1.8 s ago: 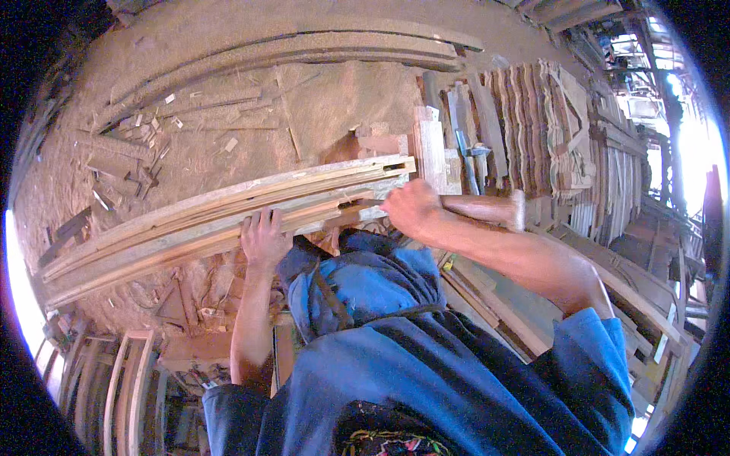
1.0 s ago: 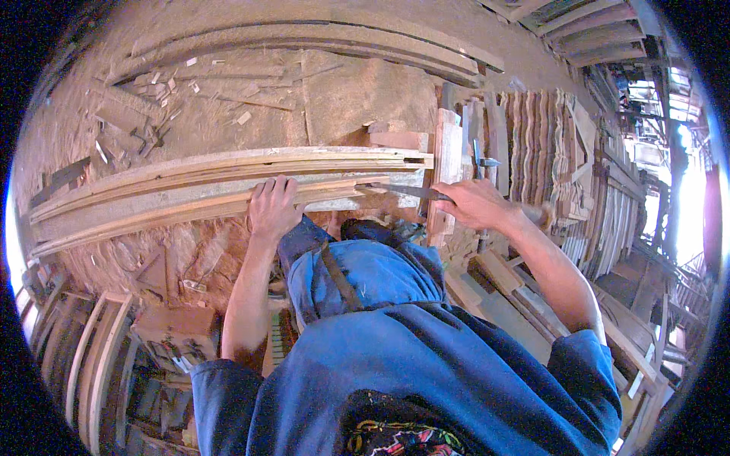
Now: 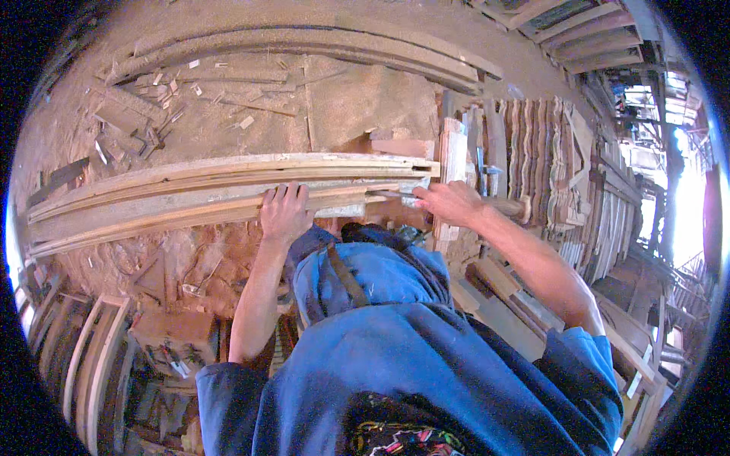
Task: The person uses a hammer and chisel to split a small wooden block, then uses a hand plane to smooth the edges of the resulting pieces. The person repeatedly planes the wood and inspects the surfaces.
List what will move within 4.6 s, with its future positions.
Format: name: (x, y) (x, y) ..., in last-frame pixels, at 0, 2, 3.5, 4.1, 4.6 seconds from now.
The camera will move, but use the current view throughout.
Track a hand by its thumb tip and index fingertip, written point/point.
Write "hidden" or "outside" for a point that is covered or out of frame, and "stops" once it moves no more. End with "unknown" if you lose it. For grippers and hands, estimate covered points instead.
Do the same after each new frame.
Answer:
long chisel with wooden handle: (454, 202) (466, 184) hidden hidden (468, 177)
long grooved wooden rail with mortise: (222, 212) (255, 216) (172, 232) (155, 241) (202, 237)
left hand: (307, 206)/(301, 192) (323, 215)/(316, 198) (156, 224)/(156, 227) (128, 266)/(143, 217) (144, 239)/(146, 233)
right hand: (421, 207)/(418, 195) (463, 188)/(473, 176) (412, 200)/(421, 188) (439, 233)/(451, 210) (417, 202)/(422, 199)

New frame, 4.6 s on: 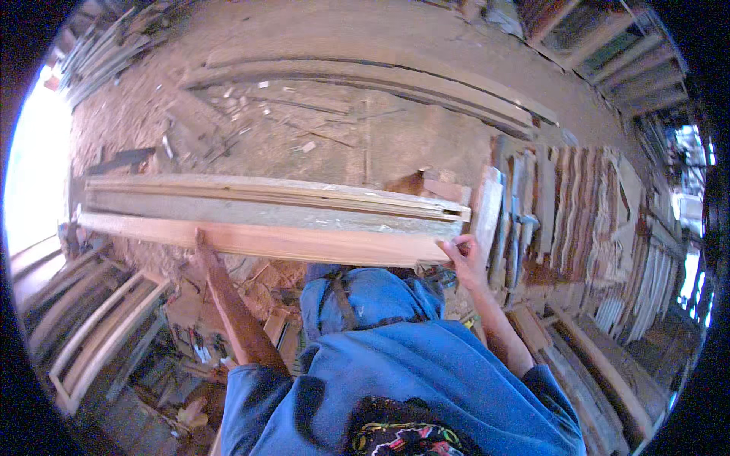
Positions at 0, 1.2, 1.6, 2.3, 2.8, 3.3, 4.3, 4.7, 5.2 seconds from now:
long grooved wooden rail with mortise: (251, 241) (242, 232) (254, 222) (268, 224) (261, 229) (255, 222) (250, 207) stops
short wooden board with tenons: (487, 214) (484, 223) (487, 224) (524, 228) (514, 230) (501, 225) (456, 217) (447, 220) (441, 220)
left hand: (199, 231)/(201, 227) (200, 209)/(198, 215) (211, 196)/(207, 201) (312, 213)/(297, 207) (408, 235)/(413, 219) (407, 229)/(410, 221) (415, 243)/(418, 216) (425, 240)/(428, 223) (419, 242)/(423, 223)
right hand: (446, 243)/(452, 242) (462, 243)/(493, 236) (469, 242)/(498, 235) (504, 239)/(516, 219) (479, 236)/(484, 214) (467, 241)/(478, 213) (441, 246)/(451, 217) (438, 239)/(441, 220) (431, 239)/(432, 218)

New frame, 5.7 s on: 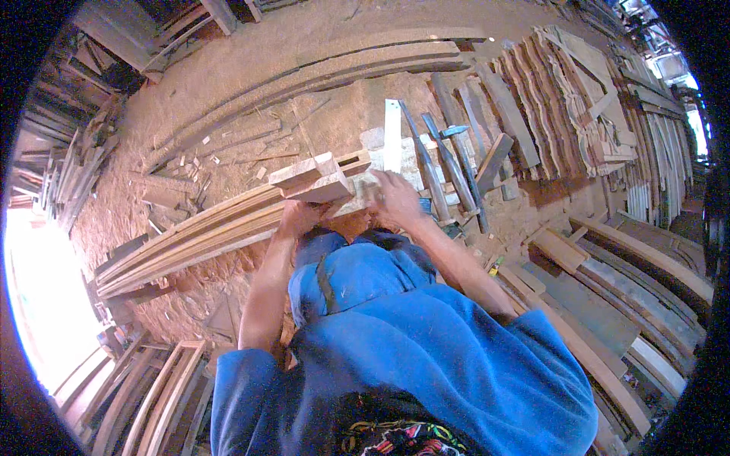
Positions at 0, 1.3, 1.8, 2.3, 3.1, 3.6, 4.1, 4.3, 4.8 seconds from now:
short wooden board with tenons: (314, 182) (357, 175) (374, 179) (386, 184) (384, 187) stops
metal try square with blue handle: (392, 148) (394, 214) (380, 206) (383, 211) (381, 214) (384, 213) (381, 216) stops
right hand: (373, 204)/(376, 177) (367, 228)/(377, 223) (361, 227)/(367, 216) (360, 224)/(368, 219) (350, 227)/(365, 225) (356, 225)/(365, 223) (357, 223)/(366, 221) (356, 224)/(365, 222) (348, 224)/(363, 227)

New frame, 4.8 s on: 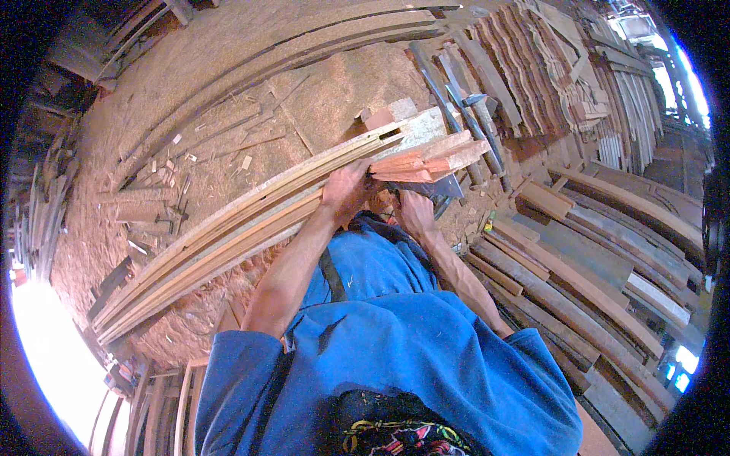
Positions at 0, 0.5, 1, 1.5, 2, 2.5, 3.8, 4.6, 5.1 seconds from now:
short wooden board with tenons: (428, 161) (405, 176) (357, 154) (372, 150) (460, 156) (474, 180) (400, 97) (380, 98) (370, 105)
metal try square with blue handle: (429, 188) (457, 171) (431, 126) (442, 106) (442, 106) (442, 106) (442, 106) (442, 106) (439, 129)
left hand: (379, 182)/(374, 162) (365, 181)/(363, 162) (386, 179)/(375, 160) (354, 183)/(344, 159) (364, 176)/(348, 157) (401, 167)/(408, 140) (402, 130)/(400, 117) (396, 137)/(391, 123) (395, 145)/(383, 128)
right hand: (386, 200)/(398, 201) (436, 201)/(438, 193) (430, 173)/(427, 163) (390, 177)/(381, 148) (485, 171)/(476, 140) (507, 162)/(473, 150) (420, 119)/(420, 97) (451, 126)/(450, 103) (448, 174)/(449, 163)

